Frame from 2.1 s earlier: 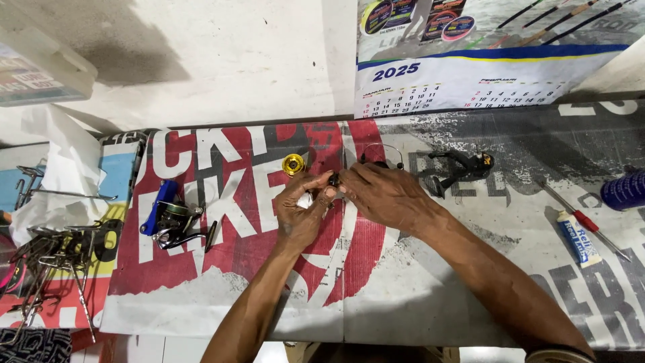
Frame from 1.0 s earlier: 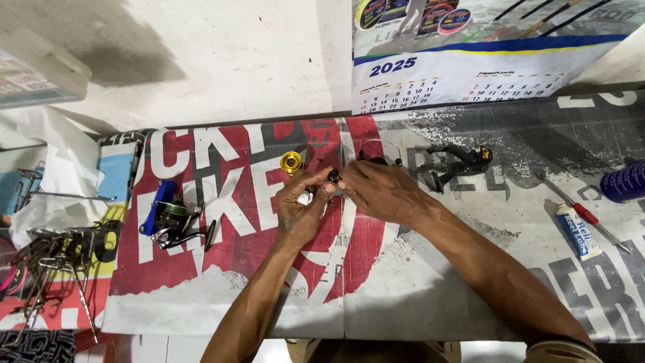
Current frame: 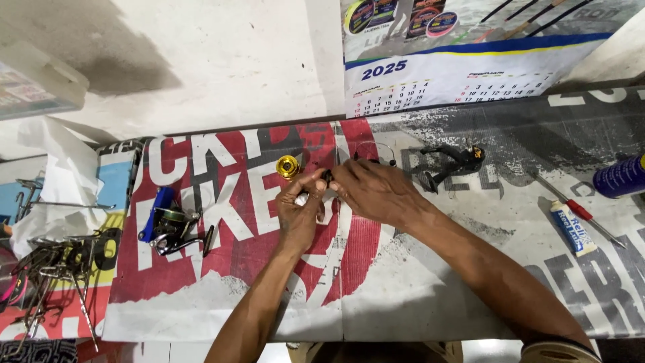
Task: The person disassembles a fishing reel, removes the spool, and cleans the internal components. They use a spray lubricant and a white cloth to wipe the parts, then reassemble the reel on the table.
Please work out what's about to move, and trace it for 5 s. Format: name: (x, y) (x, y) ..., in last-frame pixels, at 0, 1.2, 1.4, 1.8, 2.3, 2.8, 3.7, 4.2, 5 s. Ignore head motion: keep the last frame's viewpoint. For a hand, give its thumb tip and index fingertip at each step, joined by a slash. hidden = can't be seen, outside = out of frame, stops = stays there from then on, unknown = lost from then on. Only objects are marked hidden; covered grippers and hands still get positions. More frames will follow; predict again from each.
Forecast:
small round black reel bearing: (328, 177) (328, 180) (328, 177) (310, 169) hidden hidden (318, 173) (305, 173) (316, 173)
small crumpled white cloth: (301, 200) (304, 204) (304, 202) (311, 207) (323, 177) (325, 185) (339, 167) (328, 192) (314, 200)
left hand: (322, 185)/(320, 171) (328, 190)/(322, 174) (323, 185)/(321, 167) (301, 179)/(309, 167) (307, 178)/(310, 164) (319, 186)/(318, 172) (309, 180)/(312, 165) (295, 181)/(302, 168) (305, 176)/(316, 165)
right hand: (334, 188)/(340, 177) (336, 188)/(340, 187) (340, 179)/(337, 189) (317, 215)/(311, 197) (338, 186)/(329, 180) (334, 190)/(325, 181) (351, 163)/(346, 148) (336, 194)/(334, 184) (312, 224)/(303, 209)

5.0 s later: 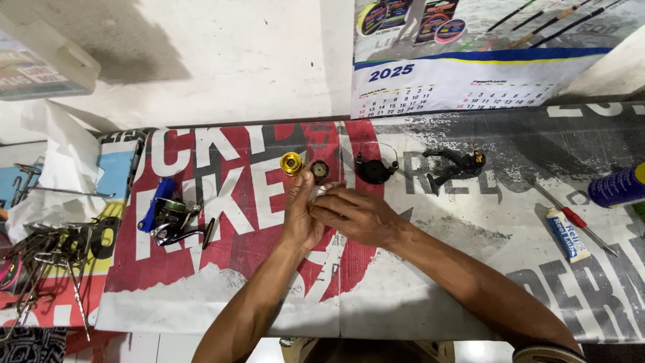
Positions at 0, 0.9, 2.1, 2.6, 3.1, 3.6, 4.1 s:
small round black reel bearing: (319, 169) (335, 178) (344, 186) (342, 185) (347, 183) (371, 181) (432, 170)
small crumpled white cloth: (317, 196) (311, 195) (315, 207) (314, 205) (318, 203) (343, 198) hidden
blue WD-40 spray can: (622, 186) (622, 186) (622, 186) (622, 186) (622, 186) (622, 186) outside
left hand: (309, 171)/(320, 162) (324, 183)/(329, 172) (330, 193)/(341, 177) (342, 196)/(340, 179) (339, 192)/(340, 178) (363, 186)/(371, 172) (422, 179)/(425, 163)
right hand: (315, 218)/(307, 203) (347, 191)/(346, 173) (351, 183)/(349, 205) (358, 198)/(359, 188) (346, 187)/(349, 209) (413, 189)/(407, 183) outside

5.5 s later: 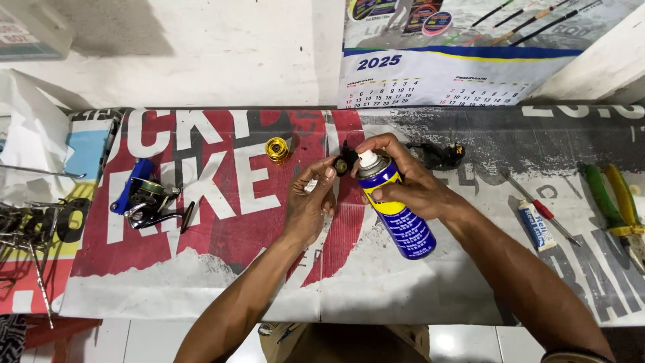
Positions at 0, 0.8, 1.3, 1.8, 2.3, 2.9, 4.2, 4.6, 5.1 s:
small round black reel bearing: (341, 165) (338, 167) (340, 166) (346, 171) (383, 168) (328, 167) (304, 168) (302, 167) (311, 173)
small crumpled white cloth: (310, 186) (309, 186) (310, 186) hidden hidden (295, 183) (276, 189) (275, 189) (282, 194)
blue WD-40 spray can: (395, 205) (362, 178) (363, 177) (500, 147) (597, 152) (572, 160) stops
left hand: (331, 172)/(335, 157) (331, 172)/(333, 158) (331, 174)/(335, 162) (336, 175)/(341, 176) (373, 172)/(371, 177) (320, 173)/(325, 165) (299, 176)/(299, 164) (299, 174)/(296, 162) (309, 182)/(305, 168)
right hand: (371, 190)/(361, 147) (354, 192)/(334, 153) (360, 191)/(336, 152) (485, 132)/(529, 100) (594, 128)/outside (339, 177)/(346, 166) (315, 181)/(321, 185) (317, 177)/(311, 166) (318, 174)/(320, 195)

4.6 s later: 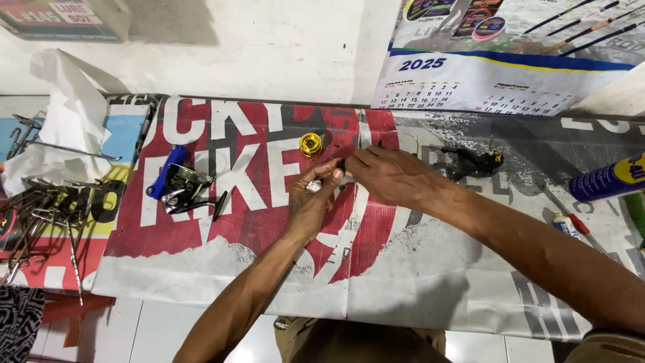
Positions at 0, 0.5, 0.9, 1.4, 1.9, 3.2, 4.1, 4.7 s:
small round black reel bearing: (342, 165) (351, 172) (349, 171) (352, 174) (332, 160) (346, 172) stops
small crumpled white cloth: (313, 186) (322, 191) (320, 189) (323, 192) (326, 197) (318, 192) stops
left hand: (339, 172)/(336, 160) (351, 180)/(346, 167) (348, 177)/(344, 166) (353, 183)/(349, 167) (323, 162)/(330, 160) (344, 181)/(340, 165) (348, 181)/(344, 166) (345, 175)/(342, 161)
right hand: (357, 176)/(350, 165) (358, 173)/(358, 194) (366, 175)/(363, 172) (359, 174)/(356, 192) (326, 205)/(324, 186) (357, 174)/(356, 190) (358, 179)/(355, 187) (358, 176)/(365, 169)

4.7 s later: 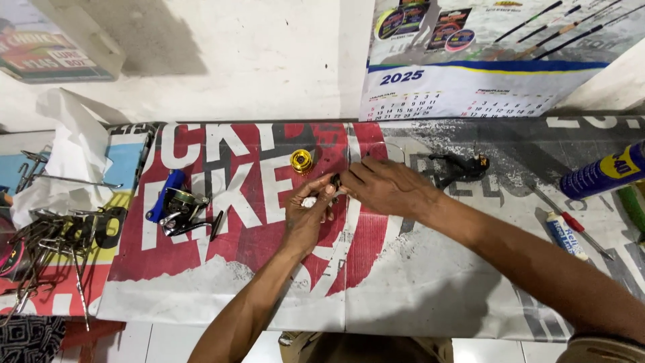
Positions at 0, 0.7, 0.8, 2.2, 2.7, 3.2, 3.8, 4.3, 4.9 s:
small round black reel bearing: (336, 180) (337, 182) (336, 180) (338, 182) (336, 183) (315, 171) (319, 173) (323, 174) (311, 174)
small crumpled white cloth: (308, 202) (310, 204) (309, 203) (312, 204) (309, 205) (315, 206) (323, 172) (333, 163) (328, 188)
left hand: (333, 187)/(330, 174) (333, 189)/(332, 175) (332, 188)/(331, 175) (334, 188)/(333, 174) (333, 192)/(329, 176) (304, 180)/(311, 165) (319, 185)/(318, 172) (317, 180)/(315, 165) (301, 181)/(308, 167)
right hand: (345, 188)/(352, 180) (345, 191)/(345, 202) (346, 190)/(349, 192) (354, 187)/(353, 180) (343, 184)/(346, 201) (317, 209)/(310, 198) (340, 180)/(328, 178) (338, 163)/(333, 160) (334, 196)/(326, 185)

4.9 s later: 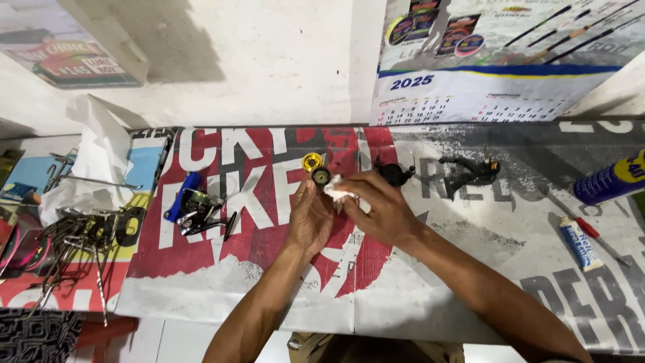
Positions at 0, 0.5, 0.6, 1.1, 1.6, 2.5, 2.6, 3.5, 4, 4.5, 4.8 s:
small round black reel bearing: (321, 176) (325, 175) (335, 179) (327, 181) (322, 179) (321, 181) (320, 180) (321, 177) (337, 184) (340, 185) (337, 190)
small crumpled white cloth: (338, 189) (337, 176) (345, 168) (353, 165) (324, 201) (334, 187) (327, 202) (320, 201) (334, 204) (316, 200) (314, 205)
left hand: (311, 183)/(318, 169) (325, 182)/(326, 167) (328, 184)/(330, 170) (318, 186)/(324, 172) (313, 185)/(321, 171) (311, 181)/(322, 170) (312, 176)/(326, 164) (311, 176)/(324, 177) (325, 181)/(339, 178) (325, 187)/(337, 174) (329, 190)/(340, 180)
right hand: (343, 197)/(335, 186) (335, 175)/(332, 164) (347, 167)/(344, 154) (353, 169)/(356, 153) (323, 207)/(343, 211) (333, 199)/(331, 193) (326, 213)/(320, 206) (327, 214)/(324, 206) (337, 190)/(332, 174) (346, 190)/(338, 171) (345, 193)/(334, 182)

